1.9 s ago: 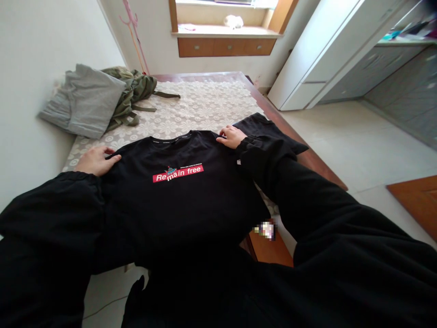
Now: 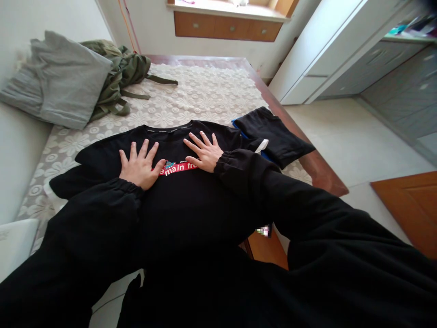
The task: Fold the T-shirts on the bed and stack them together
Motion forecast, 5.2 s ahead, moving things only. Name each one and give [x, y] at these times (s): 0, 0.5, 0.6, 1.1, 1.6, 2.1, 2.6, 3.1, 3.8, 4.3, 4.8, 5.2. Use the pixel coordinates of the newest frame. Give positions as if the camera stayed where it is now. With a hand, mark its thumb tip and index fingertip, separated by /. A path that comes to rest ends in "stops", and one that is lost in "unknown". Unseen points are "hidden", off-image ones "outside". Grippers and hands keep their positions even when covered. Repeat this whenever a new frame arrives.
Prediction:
black T-shirt with red logo: [179, 196] [179, 196] [179, 196] [179, 196] [179, 196] [179, 196] [179, 196] [179, 196] [179, 196] [179, 196] [181, 195] [190, 193]

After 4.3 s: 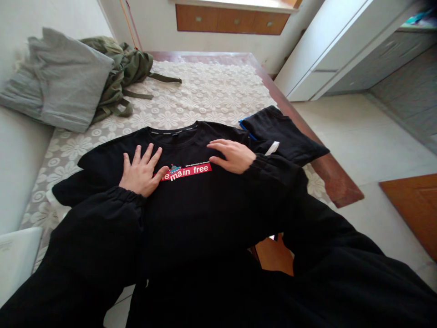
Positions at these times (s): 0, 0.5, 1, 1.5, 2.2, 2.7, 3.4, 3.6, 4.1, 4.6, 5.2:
black T-shirt with red logo: [184, 200] [186, 199] [195, 198] [185, 201] [181, 200] [180, 199] [180, 199] [180, 199] [181, 199] [181, 200] [184, 197]
left hand: [165, 166]/[159, 148] [213, 187]/[214, 166] [237, 164]/[234, 145] [235, 155]/[232, 146] [219, 154]/[230, 142] [219, 155]/[228, 142] [217, 156]/[228, 141] [217, 156]/[228, 141] [219, 155]/[230, 140] [220, 156]/[230, 140] [221, 157]/[231, 144]
right hand: [209, 159]/[205, 148] [260, 166]/[264, 154] [270, 161]/[263, 156] [249, 184]/[245, 163] [258, 185]/[240, 173] [255, 187]/[245, 178] [249, 193]/[239, 189] [247, 197]/[242, 190] [249, 194]/[240, 191] [250, 190]/[243, 189] [237, 147]/[218, 140]

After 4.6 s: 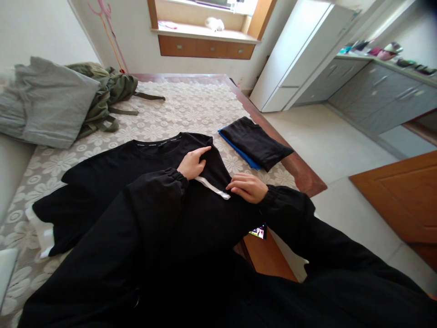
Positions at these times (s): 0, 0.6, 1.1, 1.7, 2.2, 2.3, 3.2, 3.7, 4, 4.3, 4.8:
left hand: [204, 162]/[212, 148] [205, 162]/[212, 150] [205, 159]/[209, 147] [203, 156]/[209, 153] [200, 155]/[208, 155] [200, 156]/[208, 156] [201, 157]/[205, 151] [140, 177]/[139, 166] [63, 202]/[60, 189] [63, 199]/[42, 201] [37, 205]/[10, 207]
right hand: [231, 190]/[227, 190] [219, 153]/[201, 148] [216, 146]/[214, 146] [220, 145]/[217, 144] [222, 144]/[217, 143] [222, 144]/[217, 143] [204, 150]/[202, 139] [182, 159]/[175, 143] [178, 167]/[172, 152] [177, 168]/[172, 152] [179, 167]/[174, 155]

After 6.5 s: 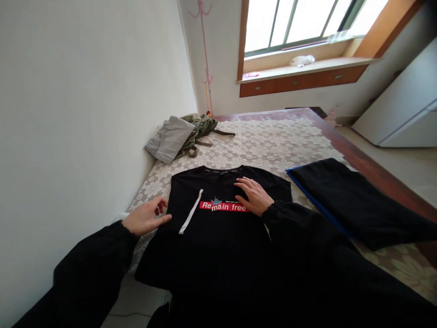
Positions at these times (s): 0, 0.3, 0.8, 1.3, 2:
left hand: [169, 215]/[163, 209] [154, 235]/[156, 231] [152, 235]/[154, 231] [182, 199]/[187, 196] [199, 188]/[196, 189]
right hand: [235, 196]/[233, 186] [236, 196]/[233, 186] [236, 197]/[233, 186] [265, 184]/[259, 182] [250, 191]/[250, 192]

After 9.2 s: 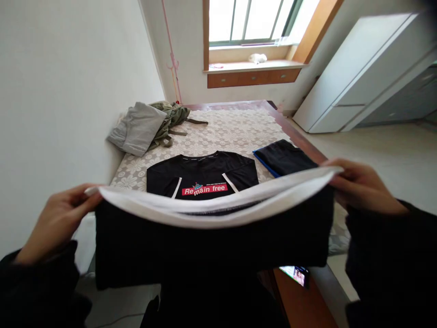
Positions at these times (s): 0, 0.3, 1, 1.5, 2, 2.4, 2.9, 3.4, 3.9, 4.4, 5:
black T-shirt with red logo: [209, 220] [206, 195] [197, 196] [200, 197] stops
right hand: [316, 178]/[311, 176] [255, 149]/[256, 150] [253, 155]/[252, 153] [254, 153]/[254, 151] [252, 156]/[249, 149] stops

